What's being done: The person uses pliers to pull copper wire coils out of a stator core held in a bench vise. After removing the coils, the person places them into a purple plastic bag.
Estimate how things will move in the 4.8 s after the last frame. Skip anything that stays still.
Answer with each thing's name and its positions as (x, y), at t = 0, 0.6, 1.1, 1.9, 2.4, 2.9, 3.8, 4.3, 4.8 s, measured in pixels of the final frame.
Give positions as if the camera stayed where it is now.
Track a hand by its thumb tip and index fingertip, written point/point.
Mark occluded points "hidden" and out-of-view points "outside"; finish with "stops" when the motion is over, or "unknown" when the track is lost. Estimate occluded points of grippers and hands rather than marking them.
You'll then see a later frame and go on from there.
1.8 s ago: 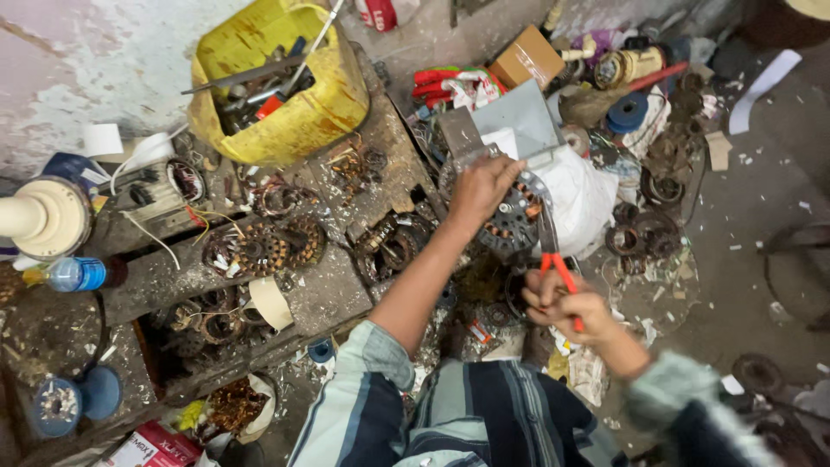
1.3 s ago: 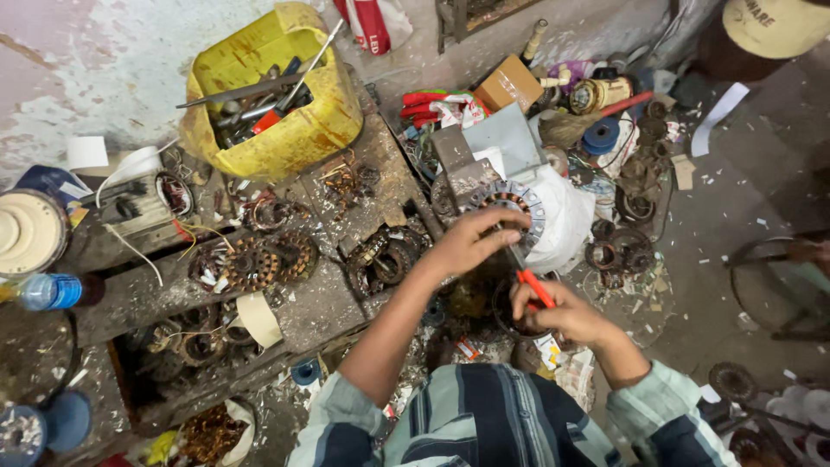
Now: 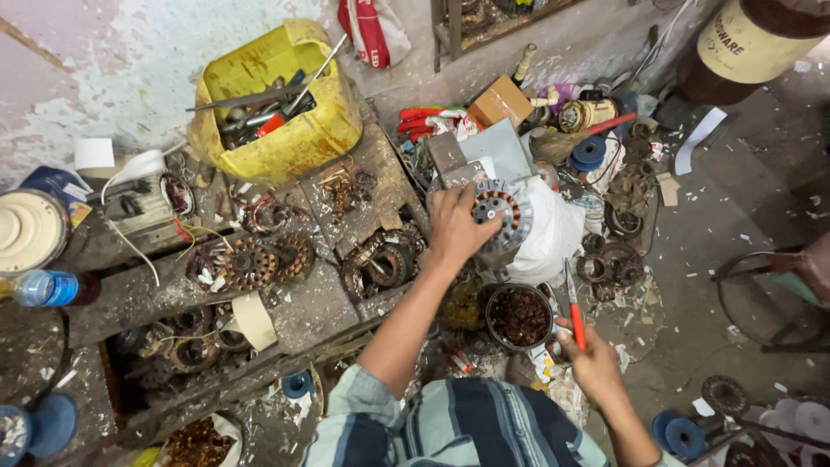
orange-handled long-nose pliers: (575, 311) (526, 304) (507, 298) (520, 311) (538, 323) (561, 331) (524, 279) (521, 284) (522, 295)
round stator core with copper coils: (497, 217) (490, 231) (488, 238) (483, 232) stops
left hand: (501, 219)/(472, 184) (521, 217)/(511, 186) (512, 219)/(500, 201) (488, 288)/(508, 271) (428, 236)/(429, 228) (388, 174)/(366, 159) (504, 202)/(498, 195) (506, 194)/(496, 189) (496, 253)/(501, 230)
right hand: (561, 335)/(561, 322) (531, 328)/(515, 321) (508, 314)/(502, 303) (518, 332)/(514, 333) (540, 349)/(528, 329) (555, 354)/(547, 334) (525, 292)/(524, 283) (524, 311)/(512, 310) (516, 315)/(509, 311)

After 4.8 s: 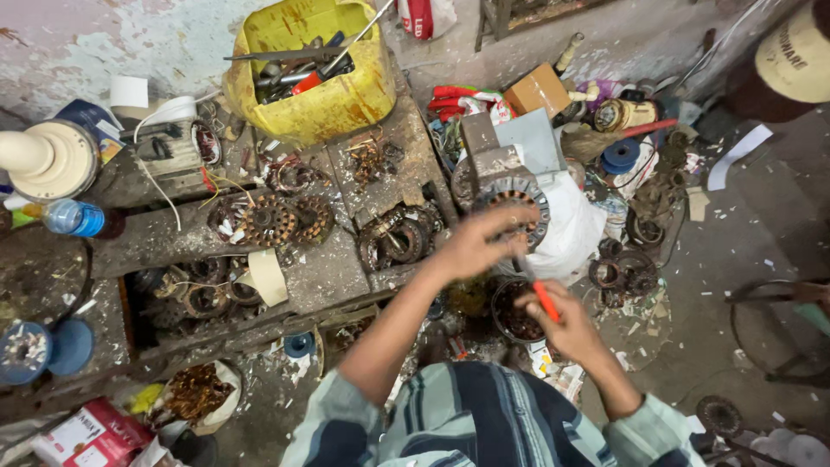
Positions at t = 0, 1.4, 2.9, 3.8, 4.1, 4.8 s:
orange-handled long-nose pliers: (538, 288) (547, 287) (541, 296) (566, 323) (557, 295) (529, 278)
left hand: (520, 241)/(528, 219) (550, 200)/(550, 182) (530, 174)/(529, 154) (372, 144)/(362, 131) (544, 209)/(535, 172) (557, 201)/(550, 192)
right hand: (529, 307)/(522, 302) (543, 311)/(532, 302) (542, 320)/(529, 315) (557, 348)/(553, 334) (551, 318)/(542, 303) (522, 292)/(519, 284)

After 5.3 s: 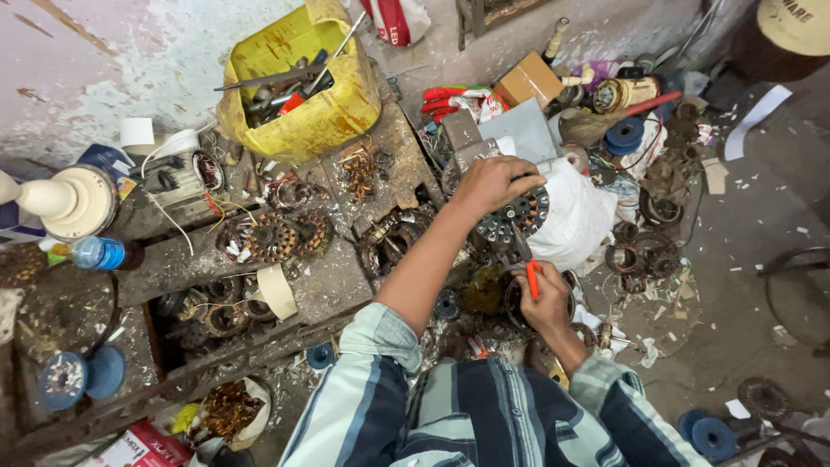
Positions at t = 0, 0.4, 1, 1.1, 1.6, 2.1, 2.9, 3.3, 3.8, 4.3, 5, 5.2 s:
orange-handled long-nose pliers: (529, 263) (520, 272) (522, 269) (525, 270) (531, 266) (530, 266) (554, 305) (598, 307) (546, 283) (566, 272) (564, 279) (534, 244)
round stator core with copper coils: (511, 206) (506, 219) (506, 211) (506, 213) (502, 216) (511, 205) (516, 196) (510, 198) (507, 207) (507, 209) (438, 187) (428, 196)
left hand: (541, 182)/(533, 172) (537, 186)/(527, 180) (533, 178)/(524, 172) (531, 179)/(522, 173) (518, 173)/(511, 167) (511, 160)/(509, 153) (336, 167)/(347, 173) (526, 202)/(495, 165) (519, 194)/(533, 170) (533, 203)/(518, 160) (456, 207)/(438, 152) (396, 211)/(407, 161)
right hand: (522, 277)/(518, 270) (514, 282)/(510, 274) (517, 299)/(514, 298) (527, 313)/(527, 304) (533, 284)/(532, 276) (529, 313)/(531, 315) (553, 336)/(542, 327) (581, 332)/(575, 317) (541, 309)/(531, 300) (553, 293)/(542, 290) (556, 293)/(541, 299) (545, 276)/(517, 280)

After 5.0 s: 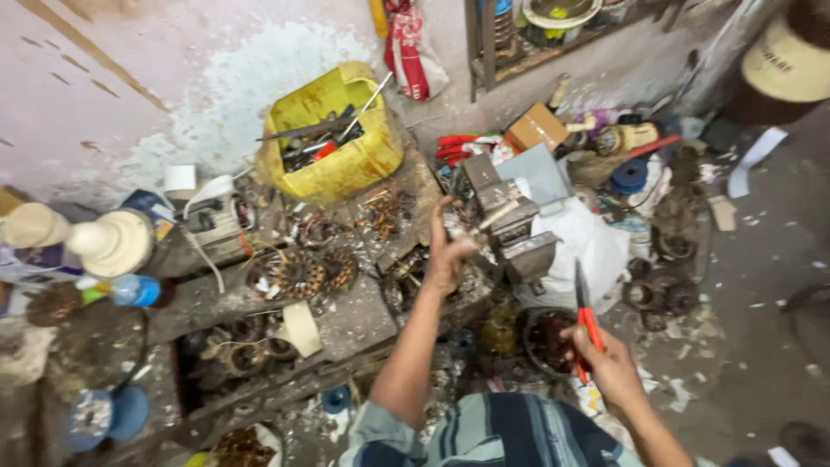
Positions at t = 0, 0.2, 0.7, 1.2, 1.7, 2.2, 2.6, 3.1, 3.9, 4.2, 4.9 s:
orange-handled long-nose pliers: (585, 314) (557, 278) (590, 319) (473, 310) (493, 296) (589, 317) (566, 321) (554, 327) (543, 319) (544, 322) (569, 318)
round stator core with copper coils: (459, 227) (451, 235) (437, 233) (438, 232) (436, 232) (508, 225) (514, 239) (523, 253) (526, 256) (528, 258) (533, 258)
left hand: (480, 244)/(460, 195) (425, 248)/(433, 203) (410, 246)/(415, 196) (408, 241)/(419, 199) (414, 234)/(428, 201) (518, 271)/(519, 203) (540, 240)/(535, 193) (543, 229)/(538, 212) (547, 229)/(540, 213) (550, 231)/(543, 215) (542, 228)/(536, 213)
right hand: (578, 327)/(563, 334) (570, 307)/(542, 313) (560, 327)/(546, 325) (478, 328)/(474, 341) (492, 318)/(486, 332) (582, 336)/(567, 344) (561, 346)/(550, 339) (561, 344)/(545, 344) (549, 332)/(533, 343) (528, 342)/(526, 341) (576, 330)/(553, 337)

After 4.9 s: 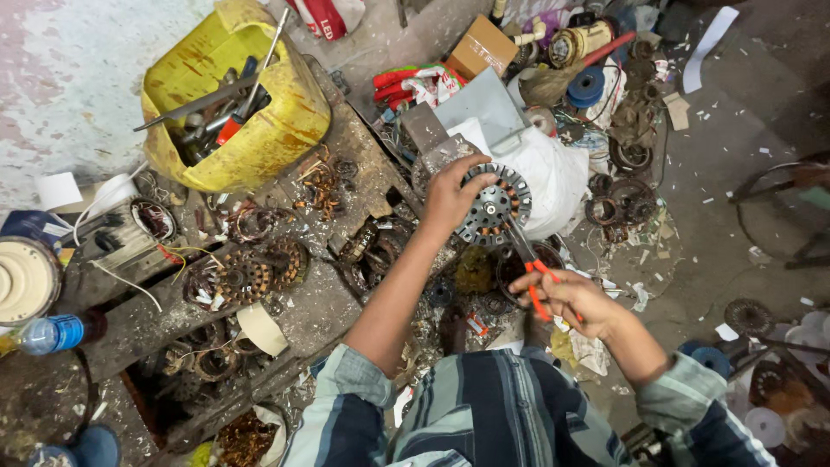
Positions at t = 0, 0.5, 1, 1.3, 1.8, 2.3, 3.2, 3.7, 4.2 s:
orange-handled long-nose pliers: (534, 266) (527, 241) (524, 262) (497, 267) (546, 254) (552, 257) (524, 270) (514, 293) (504, 318)
round stator core with copper coils: (490, 205) (478, 204) (480, 201) (472, 205) (490, 189) (513, 193) (500, 200) (489, 230) (452, 234)
left hand: (495, 176)/(486, 158) (479, 171)/(469, 156) (473, 171)/(465, 158) (464, 172)/(461, 160) (478, 160)/(473, 150) (493, 161)/(487, 152) (500, 161)/(490, 154) (508, 196)/(488, 178) (465, 193)/(455, 180)
right hand: (542, 278)/(521, 287) (529, 251)/(532, 245) (532, 310)/(535, 305) (513, 318)/(524, 310) (562, 292)/(555, 256) (559, 309)/(548, 302) (529, 285)/(516, 287) (504, 332)/(506, 322) (505, 339)/(495, 330)

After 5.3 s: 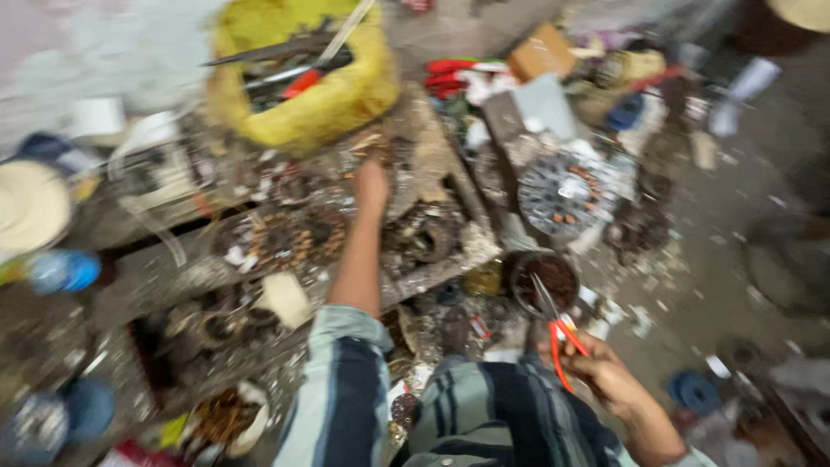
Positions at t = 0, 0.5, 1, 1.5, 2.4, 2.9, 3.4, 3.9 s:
orange-handled long-nose pliers: (555, 324) (581, 287) (587, 297) (579, 289) (555, 285) (561, 297) (589, 292) (540, 302)
round stator core with copper coils: (567, 193) (578, 195) (571, 214) (561, 220) (552, 219) (544, 222) (573, 216) (533, 237)
left hand: (389, 162)/(385, 148) (620, 195)/(624, 145) (602, 185)/(607, 168) (586, 181)/(590, 168) (570, 175)/(580, 172) (564, 181)/(576, 173) (581, 178)/(589, 166) (536, 189)/(551, 180)
right hand: (566, 362)/(565, 351) (585, 308)/(566, 296) (613, 316)/(571, 307) (560, 308)/(572, 303) (559, 346)/(564, 335) (569, 329)/(552, 313) (584, 334)/(578, 324) (523, 345)/(522, 340)

